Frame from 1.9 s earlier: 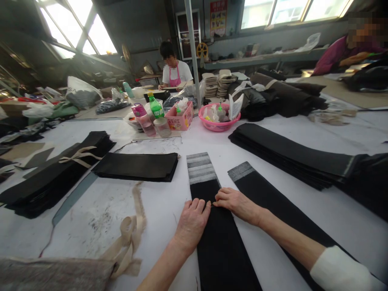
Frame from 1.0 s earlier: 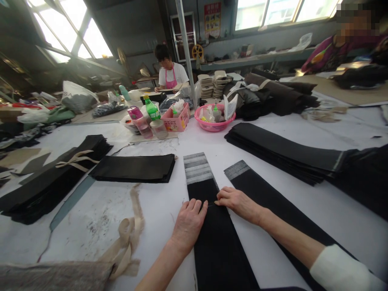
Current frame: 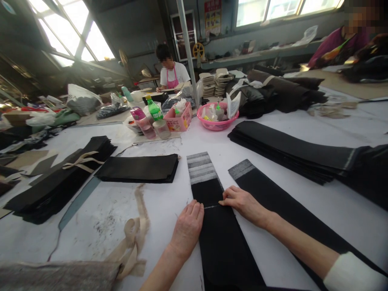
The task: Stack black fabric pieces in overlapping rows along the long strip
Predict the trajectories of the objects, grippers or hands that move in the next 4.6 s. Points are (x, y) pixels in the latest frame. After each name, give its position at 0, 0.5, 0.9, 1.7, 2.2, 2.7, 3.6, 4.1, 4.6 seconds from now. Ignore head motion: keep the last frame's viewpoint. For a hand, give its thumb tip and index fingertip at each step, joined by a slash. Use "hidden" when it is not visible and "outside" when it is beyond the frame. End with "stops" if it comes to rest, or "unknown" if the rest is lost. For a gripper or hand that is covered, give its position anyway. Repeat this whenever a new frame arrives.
black fabric strip with folded end: (227, 249) (226, 249) (226, 255) (235, 248) (237, 247) (227, 259) (223, 280) outside outside
left hand: (199, 213)/(204, 205) (196, 213)/(200, 209) (197, 212)/(198, 212) (211, 214)/(221, 202) (214, 214)/(224, 202) (211, 214)/(216, 203) (191, 224)/(194, 226) (199, 221)/(194, 209) (204, 228)/(211, 221)
right hand: (225, 203)/(221, 204) (226, 202)/(222, 204) (225, 204)/(222, 205) (229, 202)/(225, 205) (232, 205)/(226, 206) (227, 211)/(217, 202) (218, 210)/(214, 202) (214, 216)/(217, 212) (221, 228)/(218, 231)

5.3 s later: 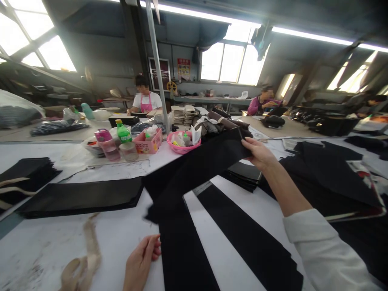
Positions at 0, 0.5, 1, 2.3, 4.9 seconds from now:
black fabric strip with folded end: (197, 164) (234, 162) stops
black fabric strip with gray end: hidden (182, 247) (182, 247) (173, 242) hidden
black fabric strip with gray end: (242, 232) (242, 232) (242, 232) (242, 232) (225, 218)
left hand: (156, 239)/(160, 239) (160, 239)/(161, 238) (161, 241)/(163, 239) (162, 248)/(163, 237) unknown
right hand: (240, 143)/(239, 142) (264, 171)/(265, 170) (261, 175)/(267, 170) (173, 205)/(171, 196) (206, 193)/(204, 190)

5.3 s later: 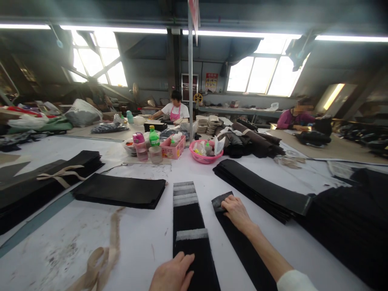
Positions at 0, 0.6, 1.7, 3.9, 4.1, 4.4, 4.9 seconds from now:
black fabric strip with gray end: (198, 271) (190, 230) stops
black fabric strip with gray end: (246, 247) (249, 249) outside hidden hidden (191, 271) (193, 278)
left hand: (186, 271)/(196, 259) (214, 213)/(217, 213) (244, 274)/(252, 284) unknown
right hand: (226, 211)/(223, 209) (231, 213)/(227, 216) (273, 256)/(271, 242) unknown

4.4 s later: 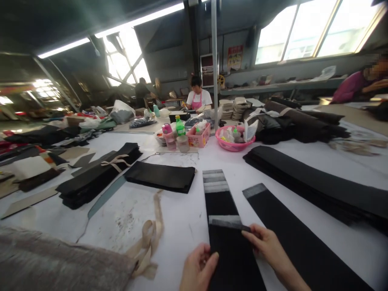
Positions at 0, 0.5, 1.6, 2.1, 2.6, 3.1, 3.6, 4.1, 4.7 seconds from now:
left hand: (221, 254)/(218, 262) (217, 229)/(212, 239) (212, 227)/(210, 236) stops
right hand: (243, 232)/(251, 243) (242, 226)/(246, 235) (240, 223)/(244, 232) (239, 223)/(244, 232) (241, 222)/(245, 231) (241, 222)/(245, 232) (241, 221)/(245, 231) (240, 221)/(245, 231) (242, 223)/(249, 229)

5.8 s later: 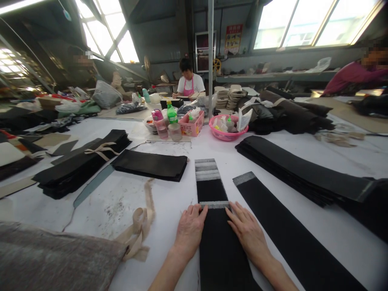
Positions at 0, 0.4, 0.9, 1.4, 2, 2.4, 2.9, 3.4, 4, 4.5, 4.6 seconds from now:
left hand: (200, 218)/(208, 206) (204, 211)/(207, 211) (204, 206)/(208, 202) (207, 206)/(207, 209) (208, 208)/(210, 206) (209, 209)/(213, 204) (208, 210)/(214, 204) (208, 209)/(215, 203) (206, 209)/(210, 205) (203, 210)/(207, 206) (203, 209)/(207, 207)
right hand: (233, 222)/(226, 209) (220, 205)/(217, 202) (217, 204)/(217, 203) (215, 205)/(218, 210) (218, 205)/(213, 207) (217, 206)/(214, 207) (220, 204)/(216, 206) (221, 205)/(216, 206) (222, 206)/(219, 207) stops

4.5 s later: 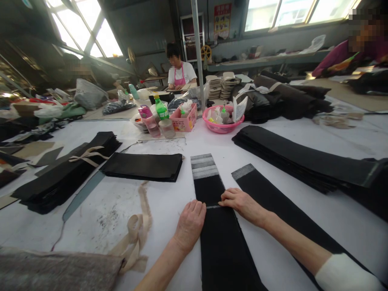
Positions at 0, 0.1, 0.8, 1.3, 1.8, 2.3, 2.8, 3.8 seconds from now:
black fabric strip with gray end: (226, 250) (225, 250) (227, 250) (228, 250) (229, 253) (226, 254) (225, 257) (230, 279)
left hand: (201, 210)/(206, 205) (202, 210)/(206, 207) (206, 214)/(216, 203) (207, 214)/(220, 203) (207, 214)/(220, 203) (202, 216)/(207, 205) (194, 221)/(199, 213) (207, 222)/(206, 225)
right hand: (224, 204)/(220, 207) (225, 204)/(221, 206) (228, 205)/(223, 206) (231, 205)/(225, 206) (240, 208)/(233, 207) (225, 211)/(217, 203) (222, 209)/(219, 202) (221, 232)/(220, 232)

